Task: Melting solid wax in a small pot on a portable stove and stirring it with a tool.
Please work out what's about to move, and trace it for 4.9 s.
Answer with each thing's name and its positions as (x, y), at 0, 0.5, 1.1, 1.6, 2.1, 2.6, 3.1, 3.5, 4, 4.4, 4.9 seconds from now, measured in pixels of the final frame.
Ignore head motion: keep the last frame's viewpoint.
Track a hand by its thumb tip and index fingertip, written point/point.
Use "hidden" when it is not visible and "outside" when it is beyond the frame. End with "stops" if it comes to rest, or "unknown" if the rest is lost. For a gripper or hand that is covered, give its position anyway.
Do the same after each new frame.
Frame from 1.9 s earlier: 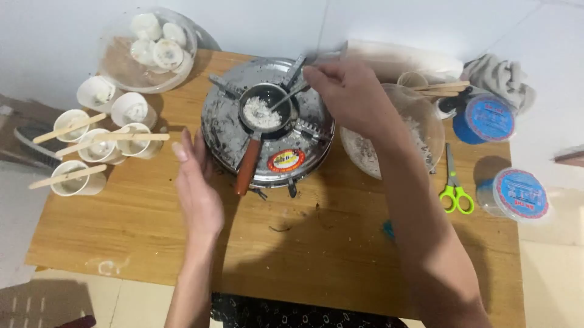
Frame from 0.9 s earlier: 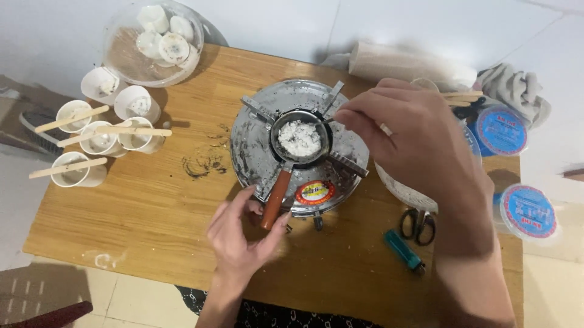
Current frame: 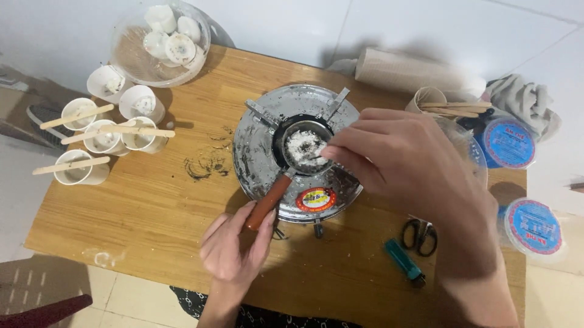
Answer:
small metal spoon: (321, 153) (314, 147) (327, 144) (325, 134) (322, 129) (323, 135) (319, 138) (326, 143) (330, 133) (305, 139) (310, 152)
left hand: (269, 210)/(248, 204) (261, 206)/(245, 205) (257, 210)/(249, 205) (253, 213)/(249, 207) (252, 213)/(248, 208) stops
right hand: (327, 145)/(349, 155) (316, 147)/(328, 149) (337, 137)/(347, 141) (333, 135)/(336, 134) (330, 129)/(335, 127) (333, 138)/(332, 132) (327, 139)/(340, 140) (338, 143)/(344, 144) (343, 130)/(349, 131) (309, 145)/(312, 141) (318, 150)/(336, 156)

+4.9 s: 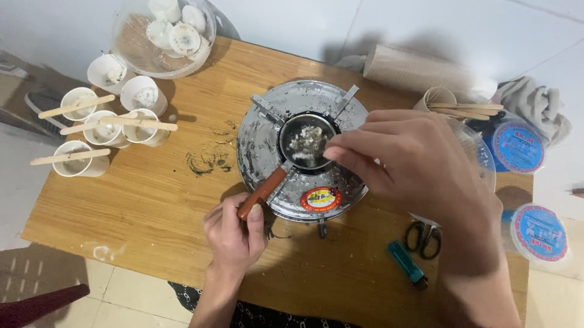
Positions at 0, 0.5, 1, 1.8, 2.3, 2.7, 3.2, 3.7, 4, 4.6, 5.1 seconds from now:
small metal spoon: (320, 151) (333, 140) (337, 138) (320, 143) (325, 144) (325, 133) (333, 131) (332, 132) (328, 147) (334, 129) (328, 129)
right hand: (329, 150)/(346, 156) (343, 137)/(352, 141) (350, 135)/(354, 138) (333, 141)/(334, 141) (335, 140)/(345, 145) (336, 134)/(338, 135) (344, 128)/(347, 129) (343, 127)/(350, 132) (339, 141)/(353, 151) (347, 127)/(349, 130) (342, 129)/(347, 137)

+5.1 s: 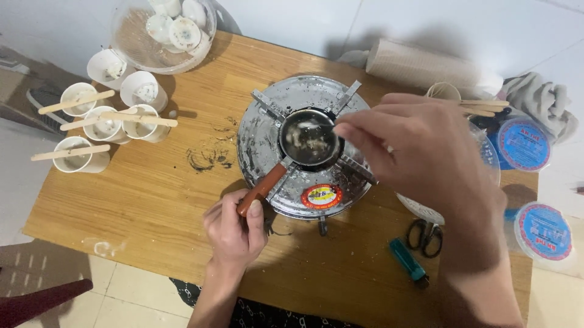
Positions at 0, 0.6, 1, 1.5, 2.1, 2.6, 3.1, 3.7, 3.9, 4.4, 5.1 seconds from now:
small metal spoon: (328, 126) (333, 133) (327, 144) (337, 146) (344, 128) (336, 125) (324, 132) (342, 128) (344, 129) (335, 124) (359, 145)
left hand: (254, 203)/(250, 200) (252, 207)/(251, 200) (252, 207)/(251, 199) (252, 207)/(251, 202) (252, 207)/(251, 201) (251, 207)/(250, 199) (253, 207)/(250, 200) (253, 206)/(250, 201) (254, 206)/(249, 199) (258, 180)/(257, 216) (230, 157)/(241, 202)
right hand: (342, 126)/(348, 134) (350, 132)/(368, 148) (341, 144)/(351, 153) (354, 140)/(363, 151) (362, 126)/(363, 136) (353, 128)/(351, 131) (340, 136)/(334, 140) (360, 103)/(362, 146) (364, 101)/(365, 141) (348, 106)/(379, 150) (388, 126)/(382, 163)

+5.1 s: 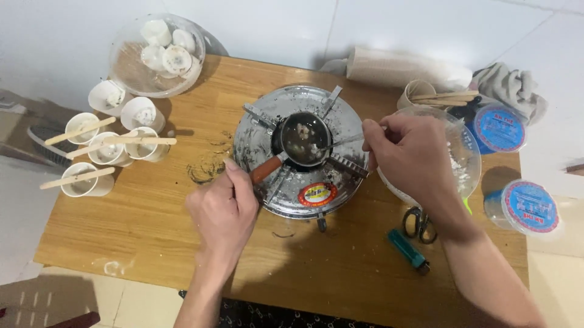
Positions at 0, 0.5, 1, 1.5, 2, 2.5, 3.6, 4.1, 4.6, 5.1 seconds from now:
small metal spoon: (345, 141) (340, 127) (321, 140) (340, 161) (343, 150) (343, 147) (339, 154) (339, 144) (340, 145) (335, 138)
left hand: (228, 164)/(242, 205) (223, 166)/(240, 205) (214, 168)/(236, 208) (209, 165)/(235, 206) (218, 164)/(239, 210) (218, 165)/(235, 211) (220, 168)/(241, 205) (219, 169)/(240, 205) (226, 167)/(244, 208) (231, 171)/(246, 212)
right hand: (368, 122)/(367, 156) (361, 101)/(360, 138) (341, 137)/(347, 153) (361, 169)/(361, 172) (376, 155)/(370, 173) (376, 148)/(371, 168) (355, 150)/(354, 164) (361, 130)/(357, 153) (364, 130)/(359, 155) (351, 127)/(354, 147)

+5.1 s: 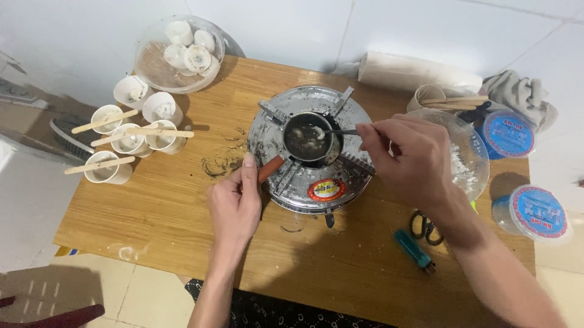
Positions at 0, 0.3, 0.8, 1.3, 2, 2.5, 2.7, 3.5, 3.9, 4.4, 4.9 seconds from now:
small metal spoon: (347, 132) (347, 124) (347, 126) (347, 127) (320, 135) (332, 132) (322, 127) (303, 120) (289, 113) (285, 110) (275, 110)
green-handled scissors: (473, 206) (473, 206) (473, 206) (473, 206) (473, 206) (473, 206) (473, 206) (463, 207) (457, 236) (532, 325) (430, 246)
left hand: (246, 161)/(258, 201) (248, 162)/(258, 190) (247, 165)/(262, 201) (276, 187)/(272, 220) (309, 152)/(305, 118) (332, 131)/(329, 131) (319, 124)/(317, 127) (297, 110)/(293, 118) (285, 103)/(282, 107) (280, 102)/(280, 114) (266, 103)/(265, 124)
right hand: (363, 122)/(365, 141) (366, 112)/(364, 130) (363, 111)/(361, 125) (359, 119)/(361, 132) (323, 128)/(337, 130) (372, 154)/(392, 124) (512, 174)/(506, 183) (458, 210)/(478, 227) (452, 250)/(467, 260) outside (458, 255)/(451, 258)

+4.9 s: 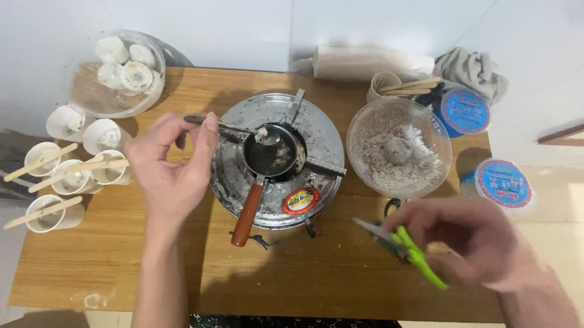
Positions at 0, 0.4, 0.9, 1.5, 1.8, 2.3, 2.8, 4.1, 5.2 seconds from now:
small metal spoon: (224, 127) (219, 132) (221, 144) (220, 141) (224, 141) (225, 143) (222, 148) (266, 178) (248, 165)
green-handled scissors: (404, 244) (339, 163) (312, 161) (299, 166) (297, 162) (296, 163) (300, 168) (322, 149) (331, 134)
left hand: (212, 121)/(216, 144) (203, 124)/(204, 154) (212, 146)/(215, 146) (211, 144)/(220, 141) (213, 145)/(224, 142) (215, 148)/(230, 161) (213, 153)/(228, 166) (276, 223)/(277, 206) (251, 193)/(255, 190)
right hand: (429, 256)/(425, 253) (362, 180)/(363, 131) (346, 192)/(331, 182) (334, 210)/(314, 192) (336, 216)/(310, 189) (332, 210)/(310, 190) (334, 217)/(314, 193) (344, 158)/(352, 141) (357, 142)/(364, 128)

